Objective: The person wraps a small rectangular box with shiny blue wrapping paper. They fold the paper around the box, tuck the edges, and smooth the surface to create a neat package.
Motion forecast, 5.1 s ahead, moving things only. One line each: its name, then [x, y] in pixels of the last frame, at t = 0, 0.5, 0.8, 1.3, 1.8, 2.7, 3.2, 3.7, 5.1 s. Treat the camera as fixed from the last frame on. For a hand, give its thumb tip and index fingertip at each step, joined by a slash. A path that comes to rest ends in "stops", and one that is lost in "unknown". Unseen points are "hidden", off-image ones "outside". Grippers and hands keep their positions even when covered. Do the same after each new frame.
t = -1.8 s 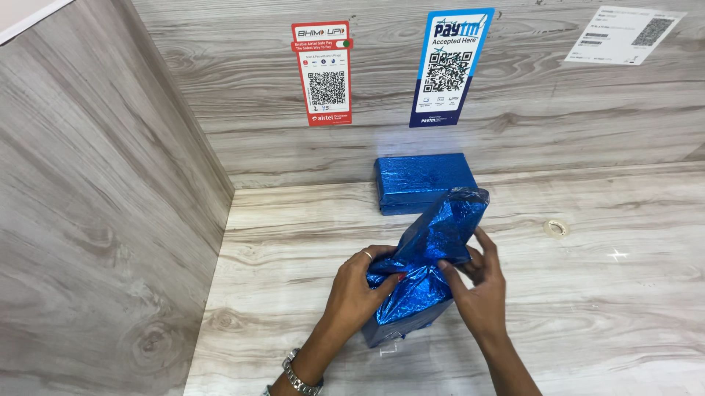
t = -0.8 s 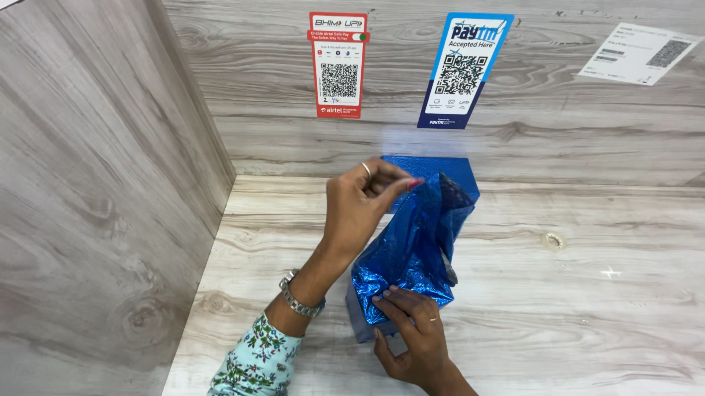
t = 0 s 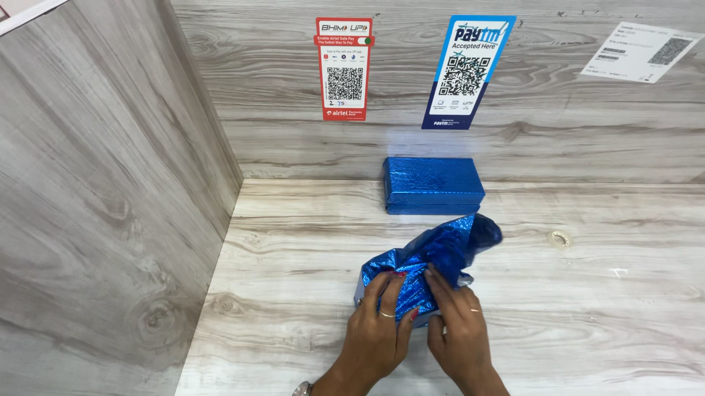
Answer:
box partly wrapped in shiny blue paper: [412, 280] [414, 280] [412, 276] [411, 272] [411, 274] [411, 274] [411, 286] [409, 282] [431, 271]
left hand: [415, 311]/[400, 274] [433, 321]/[422, 279] [444, 316]/[422, 269] [439, 321]/[421, 269] [441, 319]/[422, 267] [437, 322]/[426, 270] [402, 303]/[392, 268] [352, 268]/[342, 270] [424, 256]/[393, 233]
right hand: [437, 311]/[430, 272] [469, 270]/[481, 252] [475, 279]/[477, 258] [441, 295]/[468, 260] [456, 276]/[465, 257] [507, 232]/[510, 220] [452, 299]/[465, 266] [472, 283]/[504, 250] [519, 249]/[504, 231]

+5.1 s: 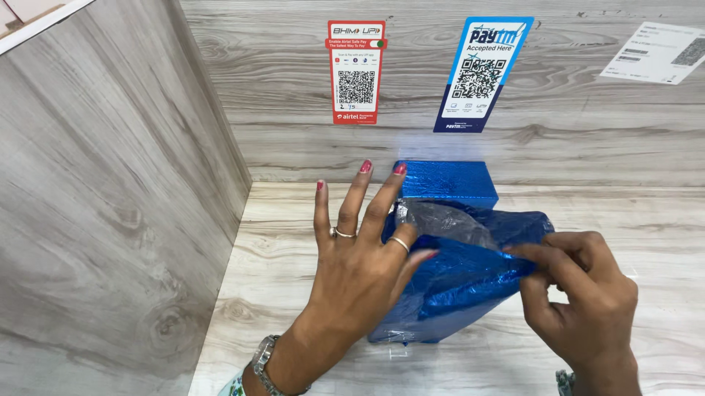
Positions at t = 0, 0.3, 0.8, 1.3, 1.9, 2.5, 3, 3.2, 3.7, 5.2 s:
box partly wrapped in shiny blue paper: [446, 280] [459, 273] [459, 266] [441, 279] [418, 290] [434, 290] [428, 291] [430, 292] [431, 290] [423, 290]
left hand: [440, 265]/[408, 242] [476, 321]/[447, 264] [493, 318]/[492, 317] [392, 327]/[359, 275] [404, 320]/[384, 289] [415, 317]/[418, 303] [400, 289]/[395, 242] [407, 275]/[386, 213] [433, 202]/[431, 179] [401, 293]/[384, 236]
right hand: [536, 260]/[521, 240] [543, 266]/[544, 265] [518, 163]/[510, 136] [520, 328]/[503, 275] [445, 315]/[449, 302] [422, 321]/[434, 306] [438, 307]/[440, 302] [439, 309]/[439, 301] [438, 309]/[438, 309] [452, 327]/[483, 262]

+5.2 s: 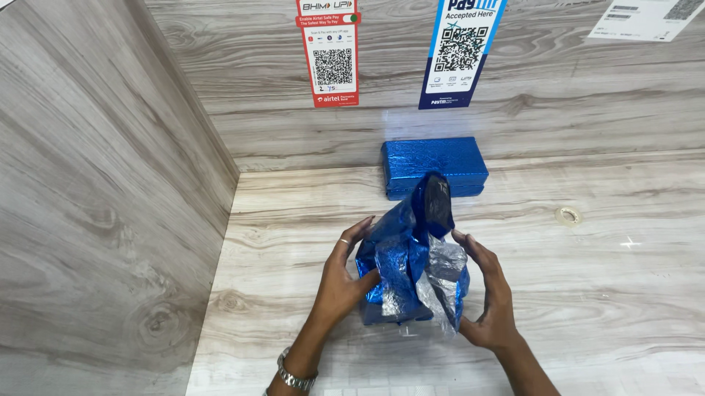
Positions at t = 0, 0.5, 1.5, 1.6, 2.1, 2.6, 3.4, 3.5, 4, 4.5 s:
left hand: [388, 276]/[369, 219] [408, 316]/[368, 217] [388, 259]/[383, 248] [388, 253]/[388, 234] [373, 259]/[345, 223] [426, 226]/[428, 215] [332, 209]/[332, 187] [318, 226]/[318, 209] [356, 271]/[357, 252] [381, 287]/[383, 263]
right hand: [440, 306]/[469, 239] [424, 266]/[441, 207] [542, 182]/[556, 172] [484, 216]/[489, 200] [445, 266]/[445, 251] [447, 268]/[447, 256] [450, 278]/[452, 251] [467, 266]/[471, 243] [458, 227]/[424, 184] [372, 233]/[408, 221]

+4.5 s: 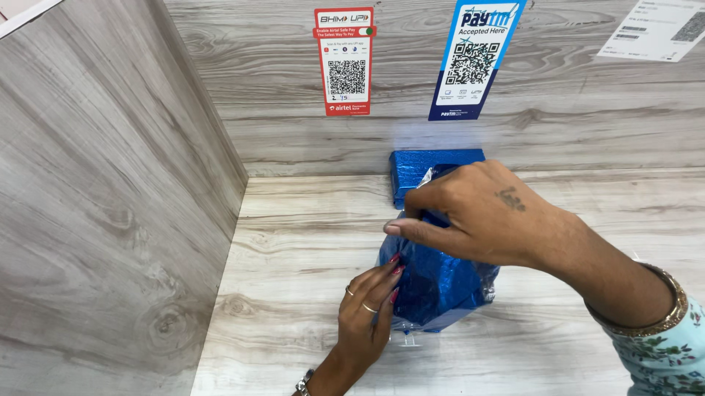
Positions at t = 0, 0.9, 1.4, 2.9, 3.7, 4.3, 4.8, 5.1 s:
box partly wrapped in shiny blue paper: [430, 280] [428, 277] [429, 282] [417, 279] [416, 296] [417, 287] stops
left hand: [393, 291]/[397, 267] [409, 272]/[396, 231] [420, 281]/[406, 233] [404, 253]/[395, 238] [435, 252]/[454, 222] [411, 272]/[398, 253] [420, 281]/[417, 265] [433, 303]/[422, 273]
right hand: [392, 236]/[425, 226] [433, 216]/[380, 171] [489, 299]/[530, 228] [416, 288]/[421, 278] [421, 285]/[427, 290] [420, 276]/[430, 286] [425, 273]/[432, 269] [422, 263]/[426, 249]

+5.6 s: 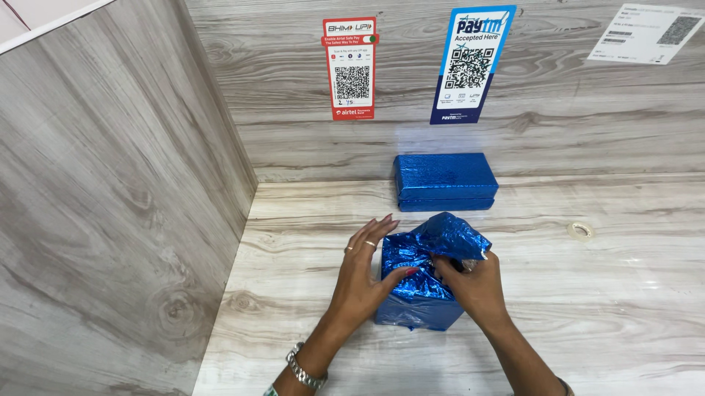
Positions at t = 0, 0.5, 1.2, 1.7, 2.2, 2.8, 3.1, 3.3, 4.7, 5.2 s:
left hand: [414, 268]/[396, 224] [398, 238]/[402, 224] [411, 233]/[402, 227] [413, 220]/[397, 227] [435, 189]/[446, 170] [422, 270]/[410, 213] [416, 236]/[407, 216] [398, 232]/[397, 219] [383, 241]/[386, 220] [393, 261]/[417, 238]
right hand: [435, 257]/[434, 253] [421, 265]/[448, 217] [435, 252]/[444, 225] [426, 266]/[417, 245] [426, 278]/[407, 247] [435, 283]/[434, 260] [440, 282]/[441, 264] [477, 267]/[479, 243] [444, 288]/[415, 248] [437, 281]/[432, 249]

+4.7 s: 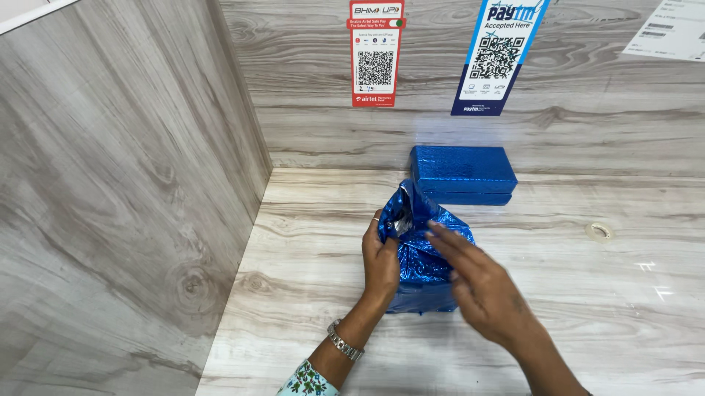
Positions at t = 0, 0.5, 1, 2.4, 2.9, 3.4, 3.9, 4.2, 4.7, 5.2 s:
box partly wrapped in shiny blue paper: [425, 262] [433, 270] [429, 270] [434, 270] [442, 271] [439, 267] [436, 266] stops
left hand: [397, 230]/[401, 209] [409, 249]/[435, 226] [435, 281]/[430, 274] [408, 273]/[414, 259] [438, 297]/[433, 256] [442, 299]/[426, 253] [423, 308]/[433, 280] [422, 255]/[413, 211] [423, 256]/[437, 229] [422, 251]/[432, 221]
right hand: [460, 278]/[432, 237] [450, 272]/[447, 239] [461, 270]/[446, 261] [441, 229]/[430, 224] [441, 229]/[432, 220] [448, 260]/[450, 196] [438, 265]/[439, 233] [443, 260]/[437, 235] [494, 251]/[492, 228] [433, 296]/[450, 261]

